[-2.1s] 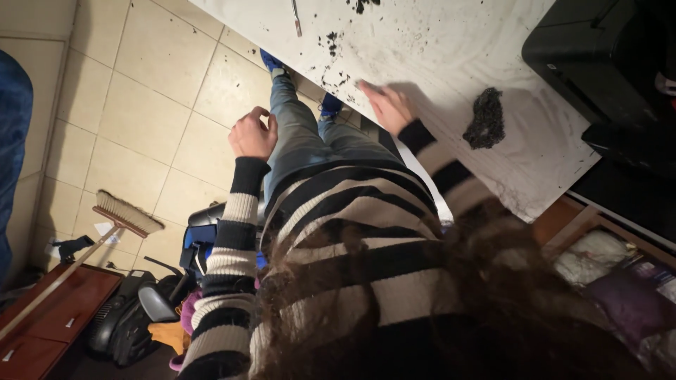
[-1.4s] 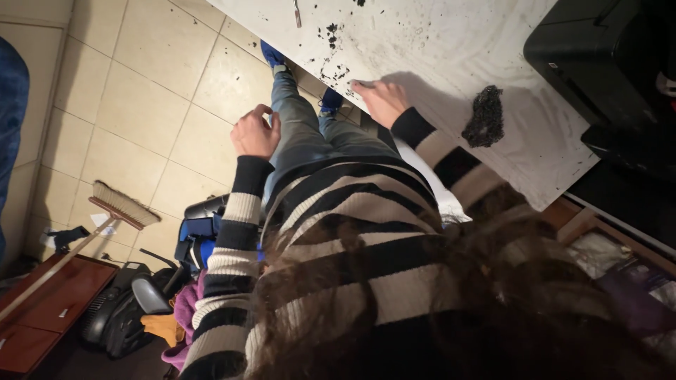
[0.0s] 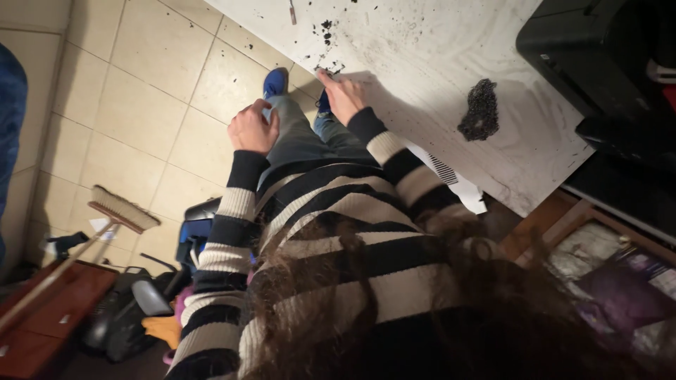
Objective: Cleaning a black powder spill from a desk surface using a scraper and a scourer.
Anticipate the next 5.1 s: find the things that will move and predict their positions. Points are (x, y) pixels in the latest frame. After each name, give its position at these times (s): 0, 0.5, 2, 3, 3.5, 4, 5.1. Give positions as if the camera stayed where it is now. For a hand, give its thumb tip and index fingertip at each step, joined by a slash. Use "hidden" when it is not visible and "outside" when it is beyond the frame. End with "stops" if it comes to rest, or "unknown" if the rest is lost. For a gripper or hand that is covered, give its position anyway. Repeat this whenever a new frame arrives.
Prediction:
small metal scraper blade: (321, 72) (338, 86) (361, 85) (351, 107) (348, 105) (381, 117) hidden
left hand: (276, 110)/(270, 109) (279, 107)/(275, 105) (285, 110)/(279, 102) (288, 112)/(285, 101) (289, 111)/(286, 101) (289, 114)/(286, 103) (295, 114)/(279, 110)
right hand: (332, 90)/(321, 72) (339, 103)/(339, 85) (359, 91)/(368, 76) (345, 124)/(352, 106) (342, 118)/(352, 100) (377, 126)/(394, 114) (364, 116)/(359, 119)

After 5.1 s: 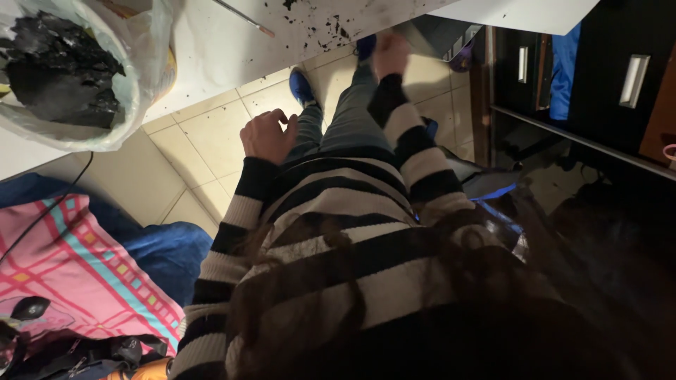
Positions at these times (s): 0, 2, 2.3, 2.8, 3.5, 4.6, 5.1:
small metal scraper blade: hidden hidden (325, 47) (368, 27) (339, 16) (340, 27) (317, 4)
left hand: (296, 115)/(286, 124) (317, 113)/(301, 128) stops
right hand: (370, 34)/(370, 41) (359, 28)/(356, 33) (374, 20)/(378, 19) (371, 44)/(375, 21) (344, 34)/(338, 13) (343, 49)/(340, 22) (322, 21)/(319, 4)

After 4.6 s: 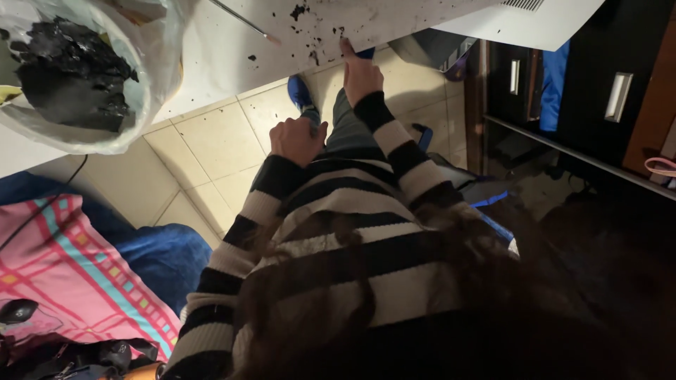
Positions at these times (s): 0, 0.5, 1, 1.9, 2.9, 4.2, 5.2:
small metal scraper blade: (344, 44) (323, 22) outside (310, 38) (313, 27) (326, 4) outside
left hand: (327, 126)/(310, 138) (324, 124)/(308, 139) (317, 128)/(302, 143) (311, 86)/(302, 107) (332, 91)/(314, 108) (332, 87)/(315, 108) (330, 79)/(315, 102)
right hand: (347, 66)/(345, 40) (327, 39)/(325, 23) (312, 9)/outside (313, 48)/(302, 22) (312, 32)/(311, 18) (331, 18)/outside (318, 8)/(319, 6)

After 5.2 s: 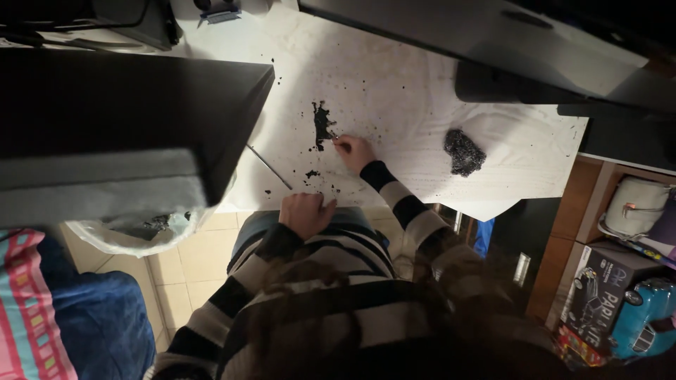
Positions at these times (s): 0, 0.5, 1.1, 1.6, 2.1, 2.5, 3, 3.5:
small metal scraper blade: (334, 137) (339, 135) (348, 125) (325, 121) (340, 119) (352, 118) (343, 123) (330, 128)
left hand: (335, 201)/(318, 213) (335, 200)/(317, 214) (337, 199)/(319, 211) (337, 200)/(319, 212) (329, 199)/(322, 199) (336, 201)/(316, 213) stops
right hand: (336, 145)/(337, 143) (343, 142)/(350, 135) (349, 127)/(355, 129) (333, 125)/(336, 126) (361, 124)/(364, 125) (353, 121)/(361, 124) (351, 125)/(355, 126) (340, 127)/(345, 130)

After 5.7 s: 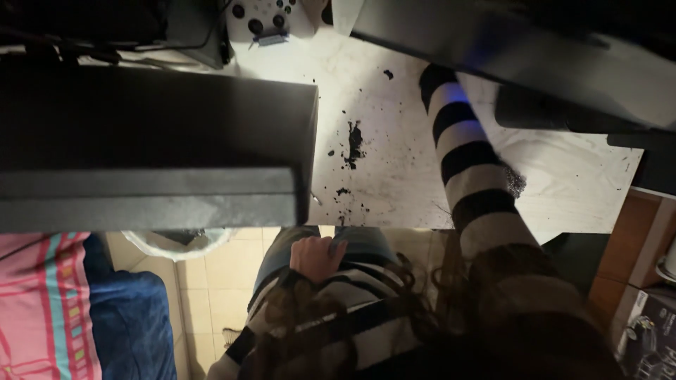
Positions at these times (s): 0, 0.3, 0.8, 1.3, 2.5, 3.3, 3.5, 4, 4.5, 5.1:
small metal scraper blade: hidden (343, 93) (313, 70) hidden (396, 175) (351, 113) (331, 114) (328, 152) (340, 211) (340, 210)
small bin lined with a plastic bag: (174, 241) (174, 241) (174, 241) (174, 241) (174, 241) (199, 284) (266, 294) (326, 246) (325, 241) (321, 241)
left hand: (345, 242)/(327, 254) (347, 241)/(329, 252) (348, 240)/(330, 252) (348, 246)/(331, 254) (250, 250)/(242, 258) (212, 292)/(204, 278) (265, 306)/(263, 299) (321, 250)/(318, 257) (325, 236)/(323, 234) (324, 235)/(322, 233)
right hand: (416, 12)/outside (354, 108)/(355, 98) (328, 78)/(326, 69) (359, 124)/(353, 118) (401, 178)/(401, 176) (368, 118)/(358, 113) (350, 120)/(341, 118) (348, 154)/(342, 149) (351, 217)/(342, 209) (350, 215)/(339, 209)

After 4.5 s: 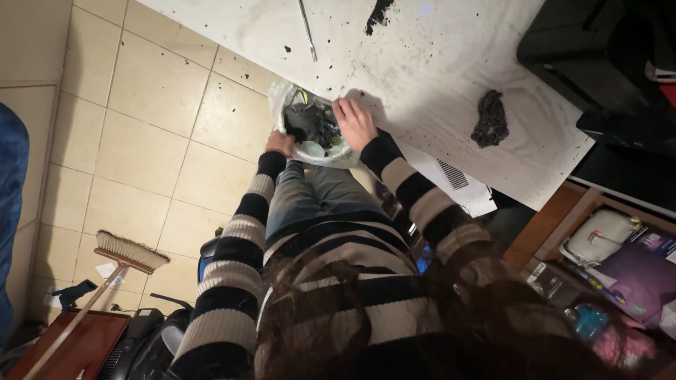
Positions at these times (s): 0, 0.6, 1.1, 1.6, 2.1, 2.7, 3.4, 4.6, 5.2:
small metal scraper blade: (334, 104) (332, 104) outside (274, 67) (279, 25) (370, 60) (332, 101) (368, 83) (346, 64)
small bin lined with a plastic bag: (314, 127) (312, 123) (304, 134) (301, 137) (307, 131) (309, 128) (307, 126) outside outside
left hand: (293, 134)/(288, 133) (293, 132)/(289, 131) (284, 134)/(279, 142) (279, 137)/(278, 138) (279, 131)/(277, 135) (282, 130)/(277, 134) (283, 132)/(281, 134) (123, 33)/(133, 41) (128, 41)/(136, 47)
right hand: (343, 116)/(336, 102) (340, 115)/(332, 103) (319, 17)/(316, 3) (292, 80)/(288, 65) (293, 36)/(281, 22) (367, 88)/(361, 76) (343, 119)/(344, 112) (368, 96)/(369, 76) (347, 81)/(344, 61)

